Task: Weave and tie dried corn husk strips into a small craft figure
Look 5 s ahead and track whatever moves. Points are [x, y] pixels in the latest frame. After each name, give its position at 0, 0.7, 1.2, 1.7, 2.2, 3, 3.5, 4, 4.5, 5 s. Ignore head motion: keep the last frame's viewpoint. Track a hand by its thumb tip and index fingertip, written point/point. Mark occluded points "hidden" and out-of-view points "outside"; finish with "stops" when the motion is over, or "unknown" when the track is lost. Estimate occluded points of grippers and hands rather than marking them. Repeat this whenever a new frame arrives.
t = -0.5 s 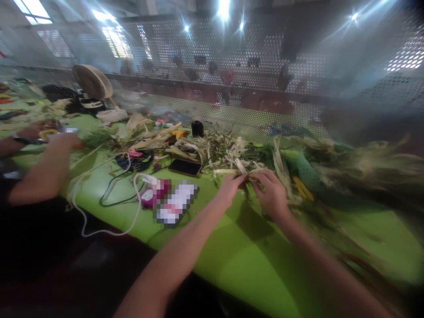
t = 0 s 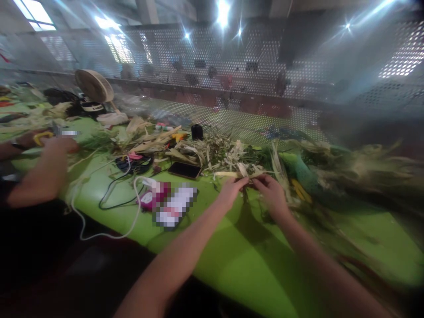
right hand: [253, 180]/[252, 180] [250, 187]/[250, 186] [252, 182]/[255, 182] [253, 184]/[255, 185] [257, 187]/[255, 190] [256, 185]/[255, 188] [257, 186]/[250, 183] [260, 179]/[259, 172] [249, 184]/[253, 183] [255, 181]/[260, 181]

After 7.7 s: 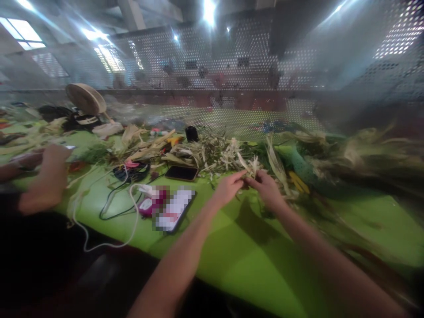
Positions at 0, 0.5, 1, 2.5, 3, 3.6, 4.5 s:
left hand: [243, 182]/[248, 171] [236, 183]/[245, 178] [240, 179]/[241, 186] [245, 177]/[241, 181] [249, 184]/[249, 187] [256, 190]/[249, 195] [243, 181]/[242, 179]
right hand: [245, 177]/[247, 179] [250, 173]/[252, 178] [246, 180]/[248, 181] [249, 174]/[250, 179] [251, 176]/[251, 175] [252, 172]/[256, 176] [251, 176]/[250, 176]

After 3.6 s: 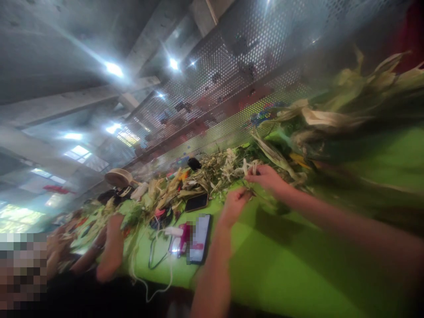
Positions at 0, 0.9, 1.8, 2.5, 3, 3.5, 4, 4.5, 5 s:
woven corn husk strips: [248, 180] [241, 185] [234, 182] [234, 183] [235, 183] [236, 184] [236, 183] [234, 189] [238, 186]
left hand: [254, 192]/[254, 199] [242, 188]/[243, 186] [236, 185]/[231, 184] [234, 183]/[233, 185] [235, 184]/[235, 187] [238, 185]/[236, 187] [236, 184]/[235, 184] [234, 188]/[231, 190] [243, 188]/[240, 183]
right hand: [243, 177]/[250, 179] [248, 179]/[248, 180] [240, 187]/[243, 185] [248, 189]/[244, 188] [242, 186]/[242, 189] [242, 189]/[244, 192] [244, 186]/[243, 187] [238, 191]/[242, 193] [242, 183]/[243, 185]

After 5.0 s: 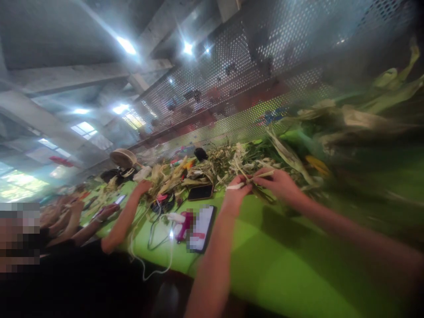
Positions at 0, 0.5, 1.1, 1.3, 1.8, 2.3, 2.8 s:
left hand: [255, 184]/[251, 179] [255, 186]/[252, 182] [251, 182]/[250, 183] [252, 182]/[249, 184] [257, 186]/[258, 185] [258, 186]/[259, 185] [250, 181]/[248, 185]

